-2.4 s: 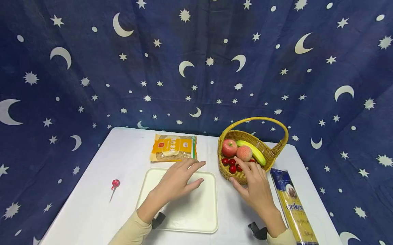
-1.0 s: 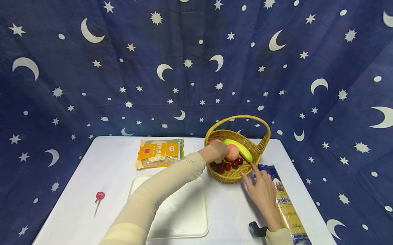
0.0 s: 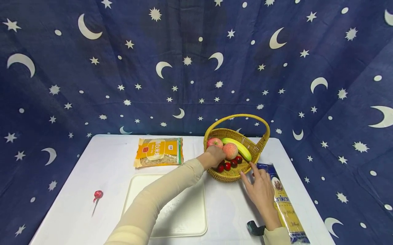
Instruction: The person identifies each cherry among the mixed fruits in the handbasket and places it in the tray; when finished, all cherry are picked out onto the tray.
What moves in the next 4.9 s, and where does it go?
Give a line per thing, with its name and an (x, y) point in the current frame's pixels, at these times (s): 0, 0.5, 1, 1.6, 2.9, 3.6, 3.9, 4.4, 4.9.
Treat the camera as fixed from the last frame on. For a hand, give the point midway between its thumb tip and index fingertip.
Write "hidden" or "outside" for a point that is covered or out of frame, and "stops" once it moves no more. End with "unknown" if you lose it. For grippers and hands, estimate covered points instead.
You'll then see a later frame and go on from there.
dark red cherry: hidden hidden (205, 170) (157, 178) (142, 186) stops
left hand: (219, 161) (225, 166) (211, 173) (164, 181) (146, 190) (156, 178) (166, 170) (191, 161) (214, 163)

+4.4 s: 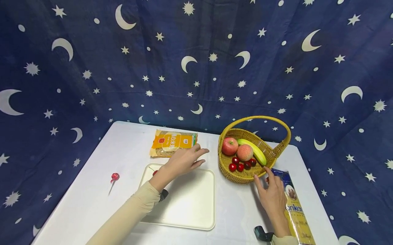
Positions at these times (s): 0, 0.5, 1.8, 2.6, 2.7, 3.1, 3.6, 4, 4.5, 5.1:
dark red cherry: (233, 167) (233, 167) hidden hidden hidden (237, 159) (218, 162) (195, 164) (177, 165) (173, 172)
left hand: (208, 157) (230, 162) (234, 168) (239, 167) (241, 167) (241, 164) (223, 165) (200, 166) (183, 166) (178, 174)

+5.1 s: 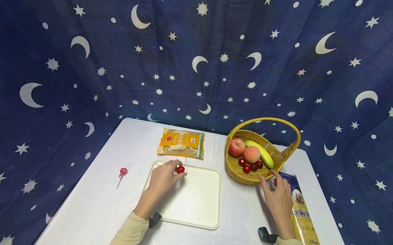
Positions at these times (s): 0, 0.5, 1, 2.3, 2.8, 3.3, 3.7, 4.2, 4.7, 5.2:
left hand: (185, 172) (183, 178) (184, 179) (206, 167) (234, 164) (248, 161) (245, 161) (245, 164) (242, 166) (242, 166)

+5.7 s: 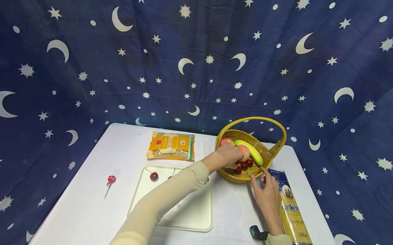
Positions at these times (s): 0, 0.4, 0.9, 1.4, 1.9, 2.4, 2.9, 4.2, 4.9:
dark red cherry: hidden (238, 163) (231, 162) (209, 159) (195, 163) (194, 171) (191, 180) hidden hidden
left hand: (237, 167) (242, 166) (236, 165) (215, 161) (200, 165) (198, 173) (194, 183) (211, 172) (238, 169)

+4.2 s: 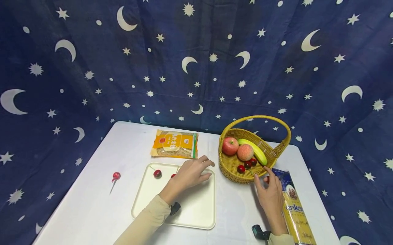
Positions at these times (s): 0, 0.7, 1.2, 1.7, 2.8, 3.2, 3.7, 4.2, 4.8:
dark red cherry: (241, 169) (241, 169) (241, 169) hidden hidden hidden (243, 159) (223, 161) (186, 166)
left hand: (214, 170) (241, 168) (245, 167) (247, 168) (237, 169) (243, 168) (247, 163) (228, 164) (190, 168)

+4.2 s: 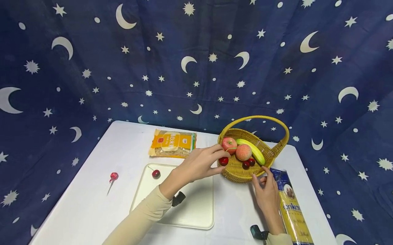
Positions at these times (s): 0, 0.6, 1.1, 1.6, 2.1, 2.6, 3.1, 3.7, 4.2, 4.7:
dark red cherry: (223, 161) (186, 166) (157, 177) (150, 190) (151, 195) hidden hidden (150, 195) stops
left hand: (228, 164) (190, 168) (161, 179) (154, 193) (155, 197) (163, 185) (192, 174) (223, 168) (244, 165) (251, 161)

